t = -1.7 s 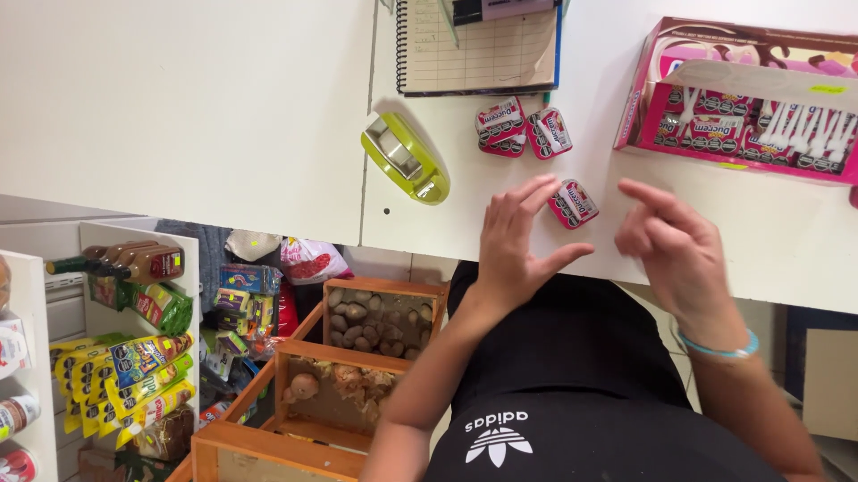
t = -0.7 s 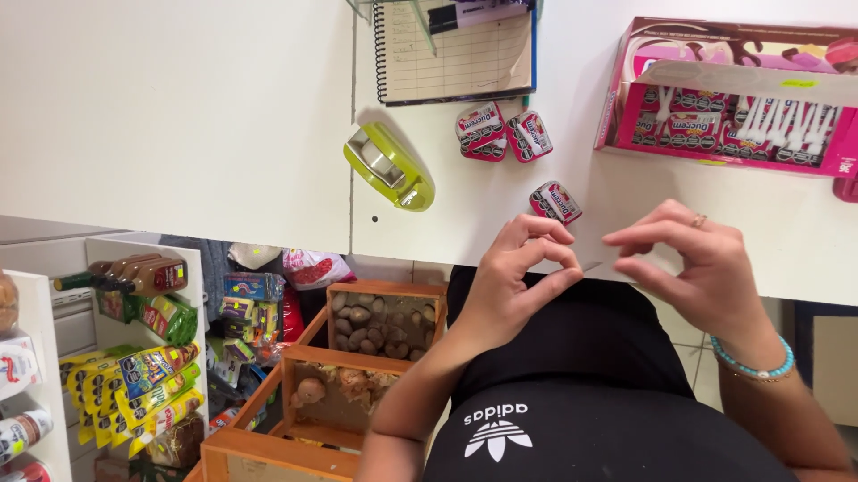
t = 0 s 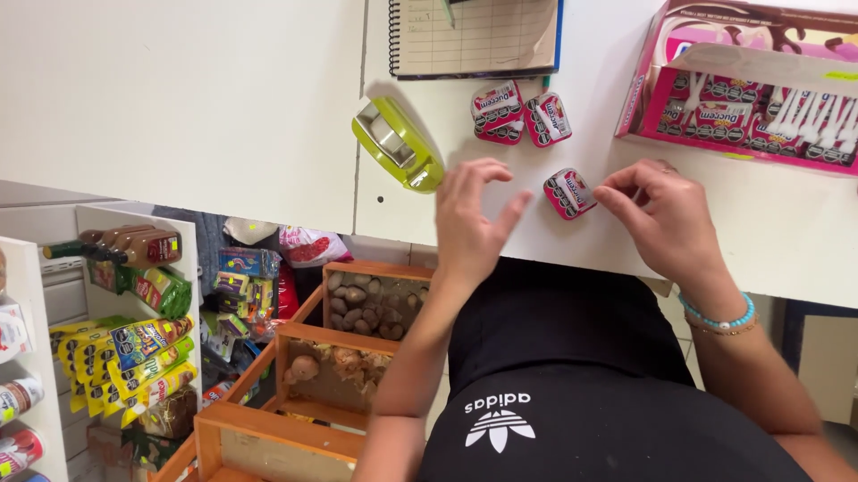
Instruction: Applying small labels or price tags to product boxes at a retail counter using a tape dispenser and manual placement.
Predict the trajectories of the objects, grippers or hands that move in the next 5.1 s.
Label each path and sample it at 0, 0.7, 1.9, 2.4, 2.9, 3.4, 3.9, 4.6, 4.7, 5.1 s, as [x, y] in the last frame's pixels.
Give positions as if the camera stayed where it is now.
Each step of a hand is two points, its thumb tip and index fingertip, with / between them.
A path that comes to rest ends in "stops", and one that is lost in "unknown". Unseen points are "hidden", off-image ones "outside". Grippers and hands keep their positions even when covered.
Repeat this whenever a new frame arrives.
small pink candy tub: [570, 193] [563, 188] [563, 191] [564, 193] [552, 112] stops
small pink candy tub: [720, 122] [720, 122] [720, 122] [720, 122] [720, 122] [723, 114] [719, 107] [577, 203] stops
left hand: [533, 196]/[510, 177] [566, 209]/[563, 197] [566, 213]/[559, 205] [564, 215]/[549, 193] [562, 168]/[570, 130] [579, 220]/[584, 206] [565, 224]/[569, 214] [405, 202]/[386, 193] [401, 198]/[385, 188] [402, 191]/[385, 168]
right hand: [596, 191]/[603, 195] [574, 192]/[586, 197] [577, 194]/[596, 186] [586, 221]/[591, 191] [707, 178]/[708, 169] [724, 126]/[715, 115] [716, 113]/[731, 116] [454, 182]/[455, 168] [424, 167]/[427, 161] [411, 157]/[415, 168]

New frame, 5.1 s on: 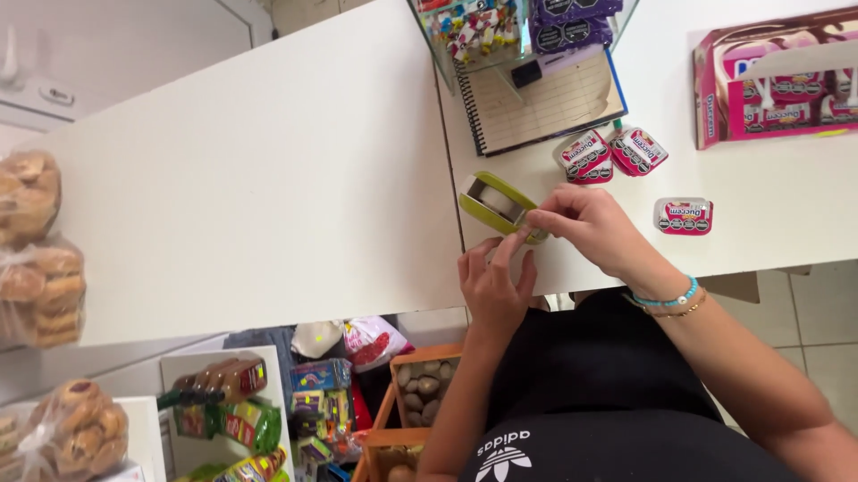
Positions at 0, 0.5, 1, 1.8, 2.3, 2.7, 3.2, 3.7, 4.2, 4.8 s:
pink candy display box: [782, 80] [782, 80] [782, 80] [764, 90] [746, 89] [743, 91] [762, 92] [780, 83] [805, 87] [805, 87]
small white plastic spoon: hidden hidden hidden hidden hidden hidden outside outside [726, 221] [700, 217]
left hand: [526, 249]/[512, 231] [529, 244]/[538, 227] [533, 251]/[553, 227] outside [853, 88]/outside outside outside outside [724, 238]/[710, 227] [699, 239]/[698, 208]
right hand: [530, 216]/[533, 225] [549, 229]/[550, 242] [549, 237]/[554, 246] outside outside [857, 88]/outside outside outside [766, 222]/[790, 139] [708, 228]/[722, 137]

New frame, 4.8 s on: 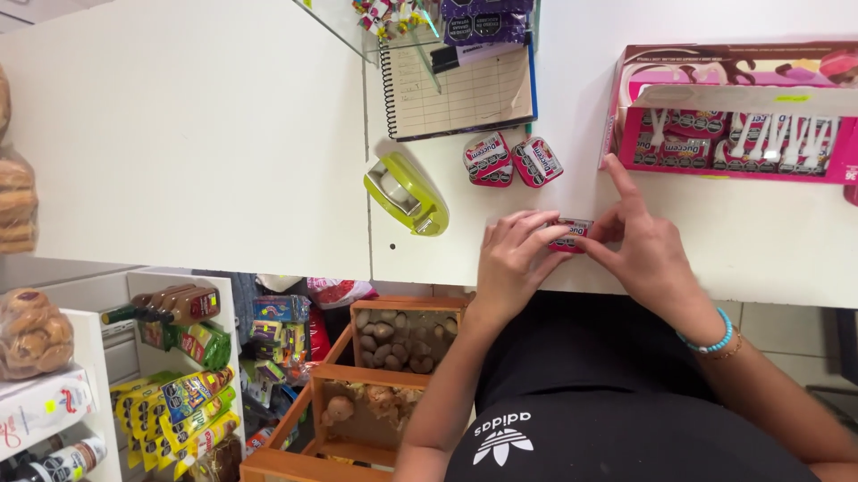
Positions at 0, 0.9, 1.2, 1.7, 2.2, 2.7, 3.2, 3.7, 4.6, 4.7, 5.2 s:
green tape dispenser: [406, 194] [406, 194] [406, 194] [406, 194] [406, 194] [406, 194] [406, 194] [406, 194] [406, 194] [403, 191] [399, 217]
left hand: [569, 254]/[567, 225] [592, 268]/[561, 234] [596, 290]/[563, 264] [569, 266]/[530, 241] [569, 252]/[558, 240] [555, 247]/[571, 243] [570, 248]/[570, 245] [559, 247]/[563, 244] [434, 232]/[405, 236] [435, 228]/[410, 236] [448, 222]/[398, 217]
right hand: [582, 245]/[610, 158] [626, 276]/[589, 254] [647, 245]/[633, 215] [620, 230]/[626, 225] [580, 230]/[579, 228] [573, 230]/[579, 227] [566, 226]/[575, 210] [579, 220]/[583, 211] [420, 214]/[429, 213] [418, 213]/[422, 214] [426, 220]/[428, 227]

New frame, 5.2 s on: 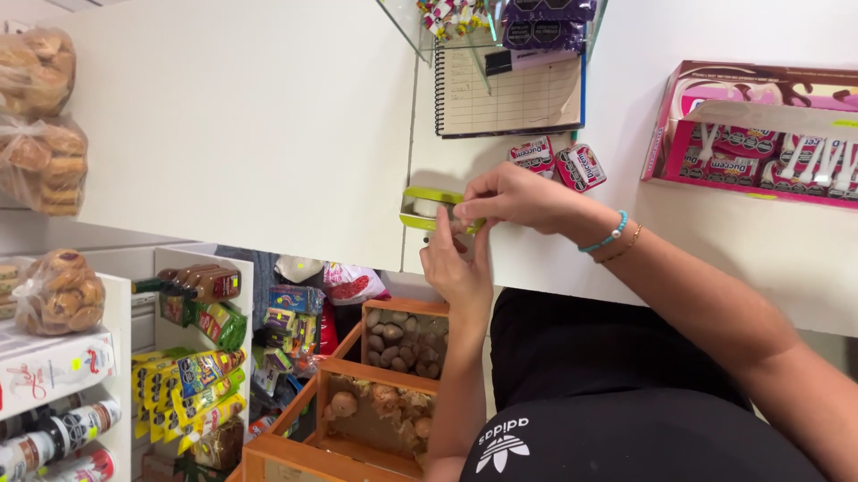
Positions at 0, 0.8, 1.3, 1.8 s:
green tape dispenser: [440, 210] [453, 206] [464, 193] [484, 201]
left hand: [486, 220]/[441, 209] [475, 234]/[481, 209] [473, 239]/[479, 210] [733, 184]/[731, 189]
right hand: [465, 216]/[466, 223] [492, 216]/[495, 224] [502, 234]/[500, 241] outside

